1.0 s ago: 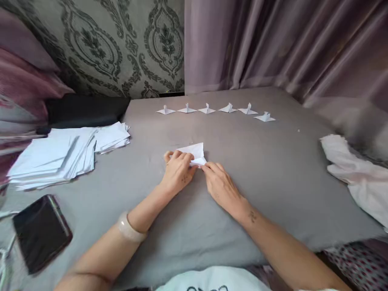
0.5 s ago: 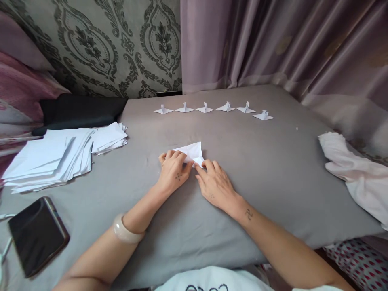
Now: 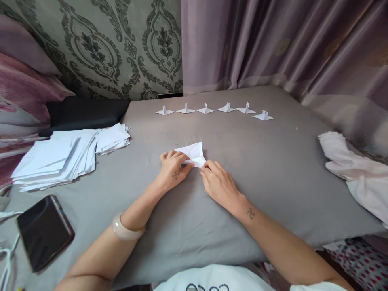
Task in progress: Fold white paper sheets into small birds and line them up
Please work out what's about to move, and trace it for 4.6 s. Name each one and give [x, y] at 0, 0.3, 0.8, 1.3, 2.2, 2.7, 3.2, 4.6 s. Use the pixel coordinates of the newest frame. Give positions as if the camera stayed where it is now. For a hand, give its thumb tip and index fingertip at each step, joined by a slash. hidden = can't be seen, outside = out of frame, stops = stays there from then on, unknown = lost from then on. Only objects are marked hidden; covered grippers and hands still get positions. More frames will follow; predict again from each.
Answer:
folded white paper: [193, 154] [200, 154] [205, 155] [201, 156] [205, 156] [199, 156] stops
left hand: [192, 164]/[189, 165] [193, 164]/[197, 165] [198, 170]/[196, 171] [193, 169]/[192, 171] [190, 173]/[204, 171] [190, 173]/[203, 171] [179, 174]/[195, 175] [191, 172]/[191, 171]
right hand: [203, 173]/[202, 174] [205, 168]/[202, 161] [209, 169]/[204, 170] [204, 163]/[207, 168] [220, 160]/[218, 161] [212, 171]/[204, 165] [211, 176]/[201, 171] [209, 179]/[196, 174]

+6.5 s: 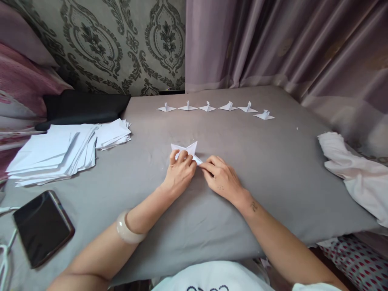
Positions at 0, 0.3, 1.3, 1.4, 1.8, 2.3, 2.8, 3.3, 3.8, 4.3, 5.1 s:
left hand: [190, 164]/[193, 168] [191, 167]/[194, 173] [194, 160]/[191, 166] [193, 160]/[191, 165] [181, 159]/[186, 164] [179, 159]/[181, 166] [188, 157]/[184, 161] [185, 158]/[198, 154] [192, 164]/[195, 165] [187, 168]/[202, 165] [189, 158]/[193, 157]
right hand: [206, 168]/[199, 168] [205, 169]/[201, 168] [205, 163]/[200, 162] [204, 166]/[195, 167] [203, 171]/[195, 170] [200, 172]/[193, 166] [196, 172]/[191, 162] [197, 175]/[195, 169] [200, 176]/[196, 167] [204, 176]/[200, 170] [209, 159]/[204, 162]

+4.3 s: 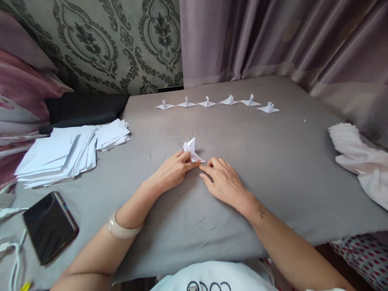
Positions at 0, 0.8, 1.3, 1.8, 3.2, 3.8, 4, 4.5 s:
left hand: [186, 166]/[201, 163] [187, 156]/[191, 155] [189, 159]/[193, 160] [190, 165]/[194, 168] [189, 162]/[194, 149] [196, 166]/[197, 167] [198, 168]/[199, 168] [196, 170]/[205, 164]
right hand: [204, 175]/[199, 169] [208, 157]/[203, 160] [206, 161]/[197, 160] [212, 162]/[205, 162] [208, 167]/[198, 164] [215, 171]/[202, 170] [219, 171]/[205, 167] [223, 171]/[208, 171]

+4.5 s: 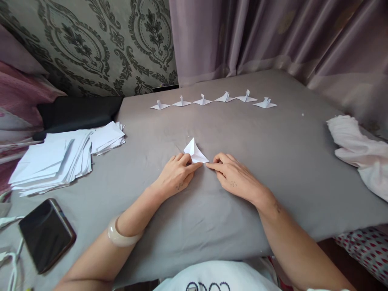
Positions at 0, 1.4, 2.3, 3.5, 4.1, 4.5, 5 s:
folded white paper: [195, 153] [196, 153] [200, 158] [201, 162] [200, 167] [201, 172] [202, 174]
left hand: [193, 170]/[203, 164] [186, 150]/[186, 153] [195, 157]/[195, 154] [198, 163]/[198, 162] [200, 166]/[200, 168] [202, 170]/[200, 171] [202, 166]/[201, 166]
right hand: [221, 170]/[206, 171] [205, 162]/[210, 154] [209, 158]/[206, 152] [205, 162]/[204, 162] [207, 166]/[203, 167] [208, 169]/[206, 173] [204, 165]/[205, 165]

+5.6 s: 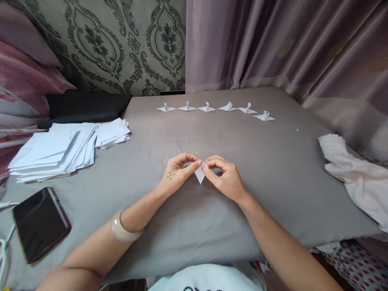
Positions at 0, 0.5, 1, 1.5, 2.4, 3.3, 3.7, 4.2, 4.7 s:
folded white paper: [201, 171] [203, 165] [203, 166] [202, 169] [204, 161] stops
left hand: [201, 162]/[198, 163] [202, 164]/[199, 164] [201, 165]/[198, 164] [205, 171]/[204, 169] [203, 167]/[203, 163] [200, 160]/[200, 160] [200, 161]/[200, 158] [202, 165]/[203, 161] [202, 164]/[203, 161]
right hand: [204, 168]/[205, 172] [207, 165]/[207, 168] [205, 166]/[209, 159] [205, 167]/[202, 167] [207, 167]/[204, 164] stops

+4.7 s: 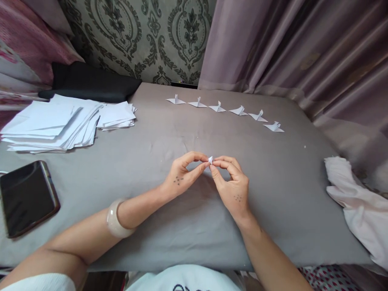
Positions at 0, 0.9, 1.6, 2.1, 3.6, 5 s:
folded white paper: [210, 163] [208, 169] [208, 169] [209, 168] [202, 171] [203, 176]
right hand: [214, 166]/[211, 165] [211, 168]/[211, 165] [212, 169]/[210, 168] [212, 169]/[210, 167] [206, 168]/[204, 167] [208, 173]/[205, 170]

